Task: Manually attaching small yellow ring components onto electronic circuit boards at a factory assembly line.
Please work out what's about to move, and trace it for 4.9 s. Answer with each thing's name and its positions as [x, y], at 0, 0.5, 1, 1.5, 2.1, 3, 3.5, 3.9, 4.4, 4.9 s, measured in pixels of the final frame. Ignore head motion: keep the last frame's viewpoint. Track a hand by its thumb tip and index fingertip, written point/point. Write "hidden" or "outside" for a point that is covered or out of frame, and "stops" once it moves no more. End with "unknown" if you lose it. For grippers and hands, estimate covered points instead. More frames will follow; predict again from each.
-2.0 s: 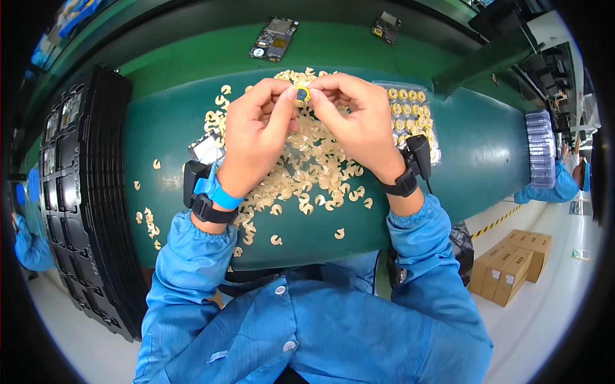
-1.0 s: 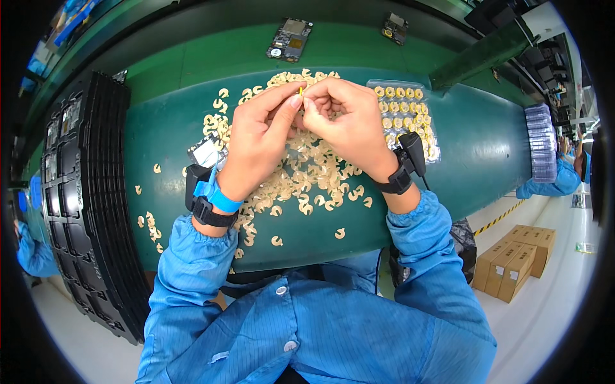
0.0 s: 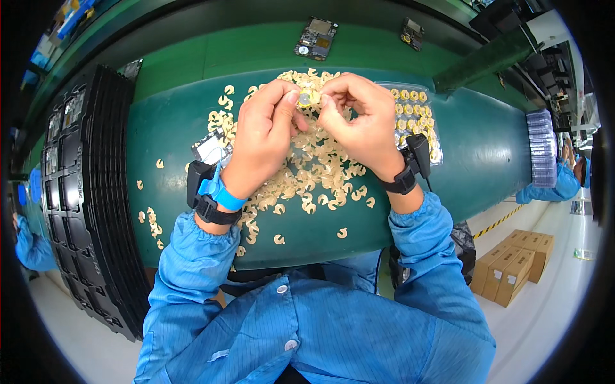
yellow-rimmed round component: [305, 98] [301, 97] [302, 101] [304, 93] [382, 17] [338, 32] [291, 86] stops
black circuit board: [316, 38] [316, 38] [316, 38] [316, 38] [358, 41] [289, 49] [311, 55] [313, 60] [308, 58] [305, 55]
left hand: [295, 95]/[303, 102] [293, 95]/[300, 98] [297, 93]/[304, 104] [297, 93]/[302, 96] [311, 107]/[308, 83] [280, 81]/[296, 75] [277, 81]/[295, 76] [277, 82]/[296, 80] [282, 83]/[299, 80] [283, 84]/[297, 75]
right hand: [324, 103]/[327, 99] [310, 108]/[317, 106] [316, 108]/[316, 99] [315, 103]/[315, 93] [359, 45]/[391, 22] [312, 59]/[343, 39] [301, 89]/[301, 90] [300, 90]/[303, 95] [299, 88]/[304, 94] [302, 89]/[306, 88]

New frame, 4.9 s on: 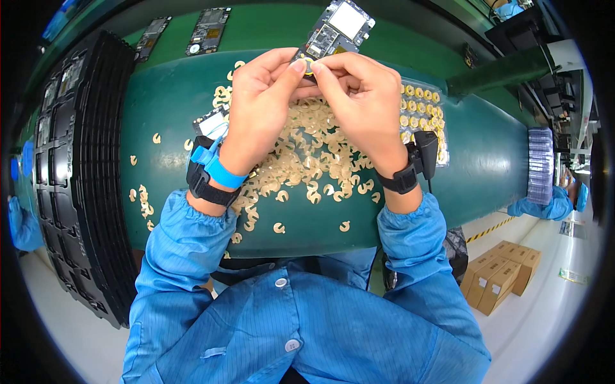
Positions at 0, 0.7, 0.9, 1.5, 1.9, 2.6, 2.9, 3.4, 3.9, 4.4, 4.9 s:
yellow-rimmed round component: [307, 66] [314, 65] [313, 66] [307, 65] [306, 65] [305, 65] [301, 61] [297, 58] [294, 59] [297, 55] [352, 38]
black circuit board: [335, 35] [341, 35] [340, 35] [336, 35] [338, 34] [333, 35] [330, 37] [325, 34] [322, 31] [330, 24] [399, 20]
left hand: [303, 64]/[317, 57] [305, 65]/[321, 54] [308, 66]/[322, 55] [307, 64]/[321, 53] [307, 65]/[322, 54] [306, 62]/[318, 57] [304, 60]/[313, 52] [301, 59]/[310, 48] [297, 60]/[310, 51] [302, 58]/[311, 46] [302, 67]/[307, 56]
right hand: [322, 71]/[325, 71] [323, 70]/[327, 74] [322, 71]/[327, 76] [321, 72]/[326, 71] [324, 69]/[324, 69] [324, 69]/[325, 69] [350, 46]/[357, 60] [331, 55]/[348, 68] [331, 53]/[340, 60] [343, 46]/[350, 52] [412, 26]/[412, 28]

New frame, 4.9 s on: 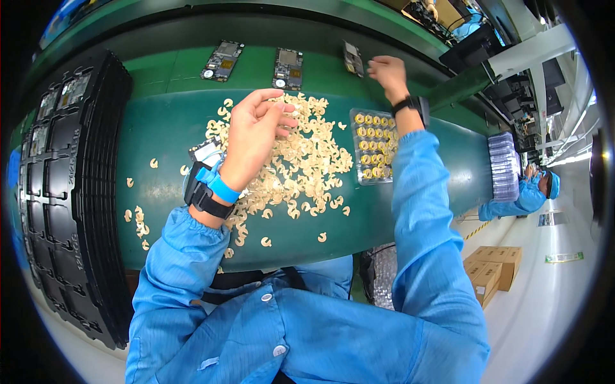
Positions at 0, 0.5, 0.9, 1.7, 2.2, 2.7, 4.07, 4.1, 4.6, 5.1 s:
yellow-rimmed round component: [323, 85] [367, 74] stops
yellow-rimmed round component: hidden hidden [341, 130] [304, 106] [299, 111] [299, 110] [292, 106] [287, 102] [303, 107] [298, 110]
left hand: [281, 105]/[284, 96] [284, 107]/[289, 100] [298, 117]/[306, 118] [297, 114]/[300, 107] [295, 116]/[298, 109] [295, 115]/[300, 103] [287, 108]/[296, 107] [285, 107]/[294, 106] [292, 111]/[299, 113] [294, 115]/[299, 117]
right hand: [371, 62]/[371, 63] [385, 164]/[383, 155] [353, 138]/[351, 131] [312, 114]/[308, 109] [309, 117]/[309, 109] [306, 120]/[308, 113] [310, 124]/[311, 122] [312, 125]/[312, 124] [315, 117]/[315, 106] [308, 115]/[306, 109]

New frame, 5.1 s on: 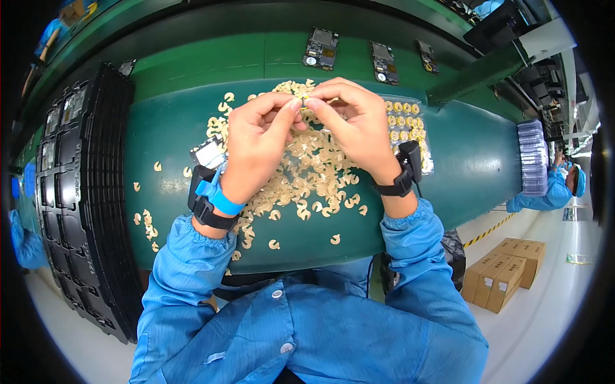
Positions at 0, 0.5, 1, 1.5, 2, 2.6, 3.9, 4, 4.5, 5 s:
yellow-rimmed round component: [303, 101] [397, 40] [360, 17] [353, 42] [292, 99] [292, 101] [287, 100] [286, 101] [285, 100] [281, 97]
black circuit board: [384, 63] [389, 60] [313, 50] [305, 60] [318, 75] [314, 81] [303, 82] [303, 82] [303, 81] [296, 80]
left hand: [298, 108]/[305, 108] [306, 118]/[310, 101] [296, 98]/[305, 91] [277, 90]/[287, 84] [280, 94]/[295, 88] [280, 95]/[293, 89] [279, 93]/[290, 81] [280, 93]/[290, 82] [281, 96]/[290, 78] [279, 93]/[284, 77]
right hand: [314, 107]/[312, 100] [384, 73]/[401, 41] [327, 71]/[367, 31] [339, 69]/[367, 45] [308, 97]/[305, 96] [308, 99]/[305, 96] [303, 96]/[306, 95] [304, 97]/[307, 95] [303, 96]/[304, 94] [306, 98]/[301, 89]

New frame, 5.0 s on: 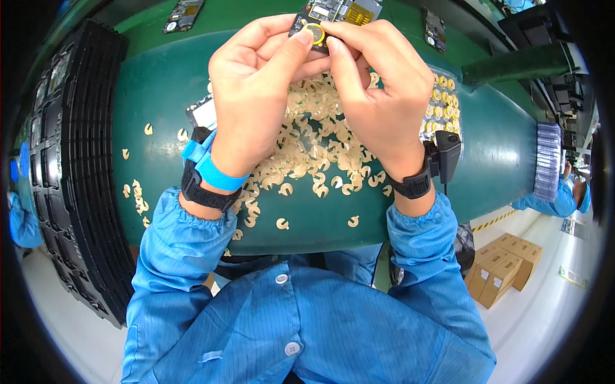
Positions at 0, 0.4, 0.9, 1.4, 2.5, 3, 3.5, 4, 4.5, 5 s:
yellow-rimmed round component: [313, 35] [347, 25] outside [428, 5] stops
black circuit board: [336, 15] [370, 4] outside outside stops
black circuit board: [434, 31] [434, 31] [434, 31] [447, 30] [408, 33] [413, 55] [418, 107] outside outside [398, 9]
yellow-rimmed round component: hidden hidden hidden hidden hidden [428, 126] [360, 79] [337, 54] [344, 55] [329, 46]
left hand: [305, 37]/[310, 20] [304, 33]/[308, 20] [306, 41]/[297, 27] [322, 61]/[329, 47] [319, 59]/[324, 25] [336, 75]/[342, 72] [348, 70]/[361, 93] [330, 61]/[338, 60] [328, 60]/[334, 52] [320, 51]/[328, 51]
right hand: [339, 46]/[335, 34] [337, 53]/[327, 33] outside/[362, 7] [438, 30]/[456, 32] [440, 129]/[443, 127] [433, 134]/[437, 129] [370, 97]/[375, 88] [358, 65]/[360, 54] [357, 70]/[362, 62] [382, 72]/[388, 63]

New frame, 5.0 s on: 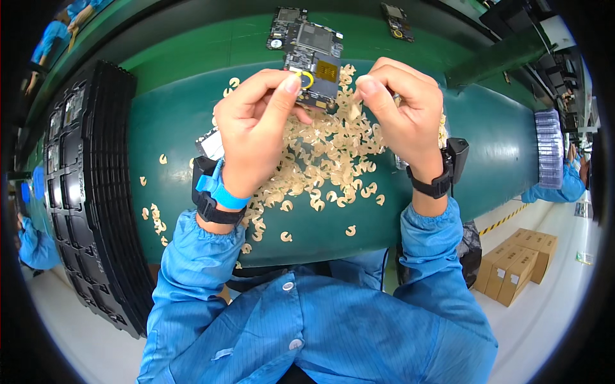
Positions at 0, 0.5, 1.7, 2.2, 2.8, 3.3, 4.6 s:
black circuit board: [314, 65] [328, 88] [331, 76] [338, 70] [328, 81] stops
yellow-rimmed round component: [304, 80] [317, 95] [332, 74] [316, 94] stops
left hand: [297, 86]/[305, 83] [301, 93]/[316, 98] [310, 92]/[321, 79] [300, 82]/[316, 74] [298, 83]/[315, 73] unknown
right hand: [352, 95]/[356, 86] [341, 103]/[333, 89] [341, 80]/[339, 76] [330, 94]/[330, 96] [331, 94]/[335, 98] [329, 93]/[333, 98] [334, 94]/[339, 98]

